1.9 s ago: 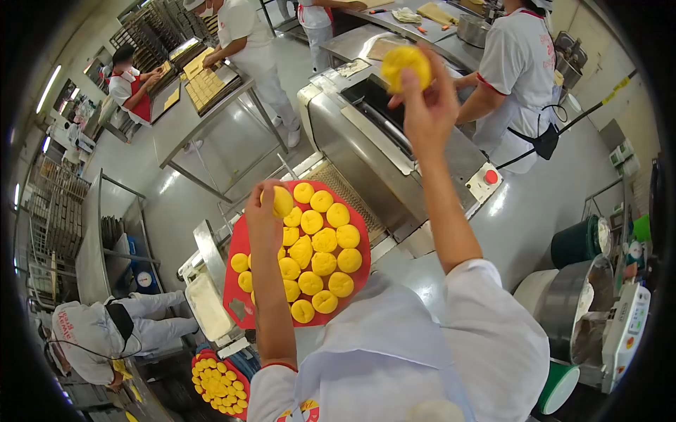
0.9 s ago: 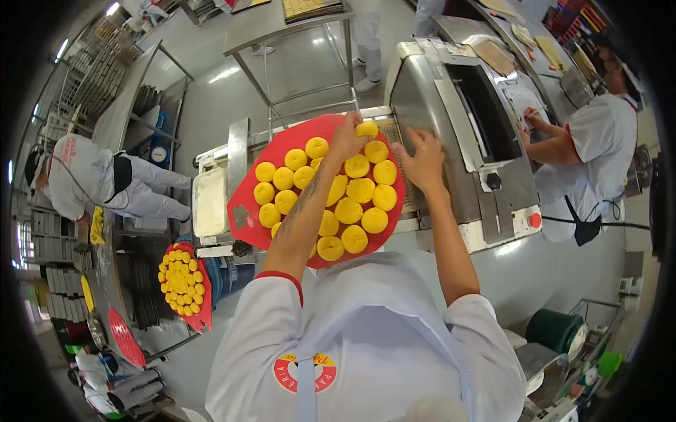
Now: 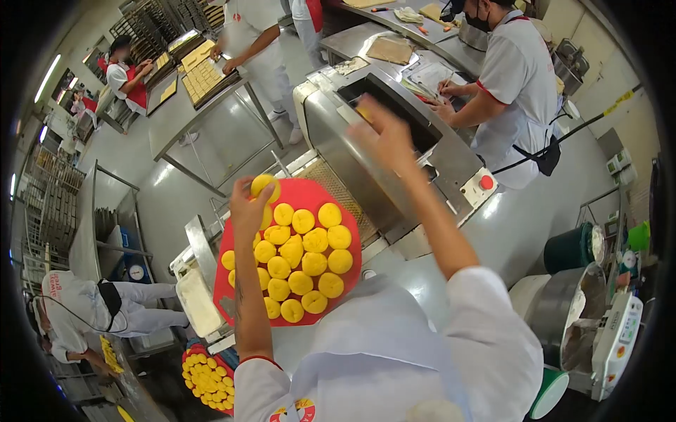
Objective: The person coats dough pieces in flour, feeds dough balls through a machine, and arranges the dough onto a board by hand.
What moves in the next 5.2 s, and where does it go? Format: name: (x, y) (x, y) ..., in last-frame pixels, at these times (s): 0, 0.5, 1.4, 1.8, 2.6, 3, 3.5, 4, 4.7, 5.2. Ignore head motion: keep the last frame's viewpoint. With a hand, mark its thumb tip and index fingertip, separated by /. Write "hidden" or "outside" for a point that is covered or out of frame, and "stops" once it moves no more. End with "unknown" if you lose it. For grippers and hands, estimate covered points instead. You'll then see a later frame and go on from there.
yellow dough ball: (264, 189) (406, 140) hidden hidden hidden hidden hidden hidden hidden hidden
yellow dough ball: (303, 220) (330, 195) hidden hidden hidden hidden hidden hidden hidden hidden
yellow dough ball: hidden hidden (268, 228) (237, 244) (362, 174) (405, 173) (423, 70) hidden hidden hidden
yellow dough ball: hidden hidden (240, 277) (216, 288) (198, 265) (244, 251) (285, 251) (388, 164) hidden hidden
yellow dough ball: hidden hidden hidden hidden (213, 279) (243, 278) (291, 276) (347, 250) (384, 77) hidden
left hand: (273, 186)/(259, 177) (314, 166)/(327, 160) (230, 284)/(217, 285) (204, 296)/(205, 288) (196, 265)/(192, 257) (242, 251)/(236, 242) (278, 258)/(279, 242) (334, 219)/(340, 206) (307, 231)/(302, 214) (261, 285)/(250, 279)
right hand: (352, 129)/(362, 103) (402, 145)/(405, 118) (293, 215)/(293, 205) (237, 251)/(236, 232) (380, 164)/(362, 164) (421, 167)/(410, 153) (417, 71)/(425, 53) (393, 157)/(392, 141) (377, 84)/(389, 62) (329, 229)/(327, 216)

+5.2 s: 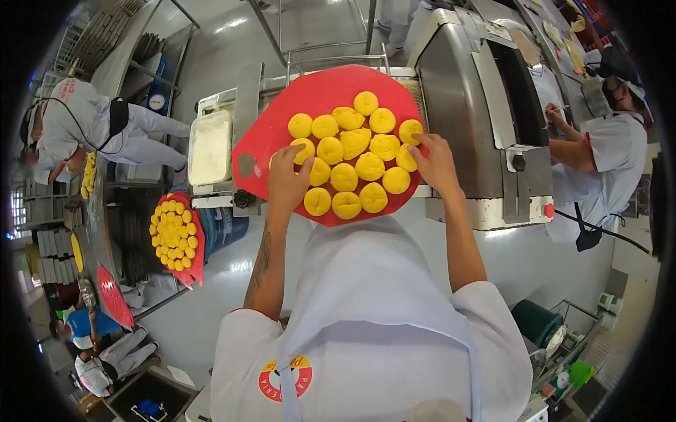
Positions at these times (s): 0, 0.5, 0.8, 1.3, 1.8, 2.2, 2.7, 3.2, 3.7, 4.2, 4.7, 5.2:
yellow dough ball: (365, 102) (359, 104) (455, 84) (523, 84) hidden hidden hidden hidden hidden hidden hidden hidden
yellow dough ball: (300, 126) (300, 123) (323, 128) (348, 139) (351, 143) (575, 124) hidden hidden hidden hidden hidden hidden
yellow dough ball: (348, 117) (348, 117) (348, 117) (348, 117) (348, 117) (348, 117) (407, 107) (510, 76) hidden hidden hidden hidden
yellow dough ball: hidden hidden hidden hidden hidden hidden hidden (388, 142) (546, 110) hidden hidden hidden
yellow dough ball: (382, 120) (382, 120) (382, 120) (382, 120) (382, 120) (382, 120) (382, 120) (382, 120) (382, 120) (339, 90) (391, 145) (570, 109)
yellow dough ball: (411, 132) (411, 132) (411, 132) (411, 132) (411, 132) (411, 132) (411, 132) (411, 132) (411, 132) (406, 133) (596, 80) hidden
teardrop-shaped yellow dough piece: (355, 142) (355, 142) (355, 142) (355, 142) (355, 142) (355, 142) (355, 142) (355, 142) (355, 142) (355, 142) (383, 139) (437, 133)
left hand: (309, 158)/(300, 146) (313, 123)/(299, 115) (325, 120)/(318, 111) (341, 110)/(324, 87) (348, 142)/(337, 136) (343, 111)/(326, 98) (435, 120)/(431, 88) (385, 86)/(402, 108) (386, 86)/(375, 80) (362, 84)/(358, 86) (394, 155)/(392, 132) (464, 88)/(467, 82)
right hand: (413, 145)/(417, 132) (355, 106)/(366, 84) (464, 81)/(467, 72) (519, 102)/(532, 91) (370, 162)/(373, 127) (592, 130)/(592, 117) (446, 127)/(460, 95) (530, 79)/(540, 71) (548, 113)/(557, 103) (402, 136)/(418, 121) (585, 68)/(596, 66) (560, 104)/(578, 93)

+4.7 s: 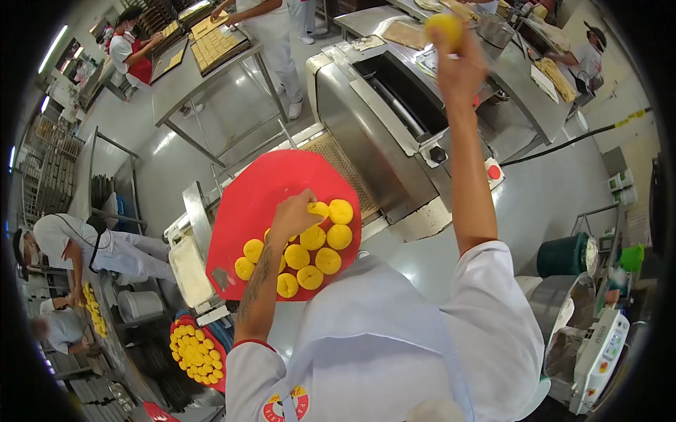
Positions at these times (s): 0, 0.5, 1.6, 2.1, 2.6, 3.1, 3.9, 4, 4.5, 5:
yellow dough ball: (317, 210) (419, 90) hidden hidden hidden hidden hidden hidden hidden hidden
yellow dough ball: (340, 211) (340, 211) (337, 209) (404, 102) hidden hidden hidden hidden hidden hidden
yellow dough ball: (339, 236) (339, 236) (339, 236) (339, 236) (339, 236) (339, 236) (339, 236) (339, 236) (341, 238) (399, 70)
yellow dough ball: (327, 261) (327, 261) (327, 261) (327, 261) (327, 261) (327, 261) (327, 261) (327, 261) (326, 264) (324, 237)
teardrop-shaped yellow dough piece: (300, 214) (317, 198) (285, 224) (250, 218) (311, 165) (412, 118) hidden hidden hidden hidden
yellow dough ball: hidden hidden (296, 257) (296, 257) (296, 257) (280, 236) (391, 80) (383, 95) hidden hidden
left hand: (322, 217)/(312, 199) (312, 151)/(320, 139) (276, 233)/(254, 223) (252, 211)/(246, 202) (291, 165)/(291, 143) (290, 241)/(278, 223) (322, 246)/(313, 226) (318, 244)/(308, 229) (326, 263)/(320, 245) (326, 237)/(319, 225)
right hand: (424, 30)/(438, 16) (407, 93)/(423, 65) (335, 207)/(340, 184) (394, 102)/(405, 81) (314, 184)/(315, 134) (435, 119)/(448, 118) (415, 77)/(429, 59) (403, 110)/(410, 97) (335, 241)/(342, 228) (398, 78)/(419, 54)

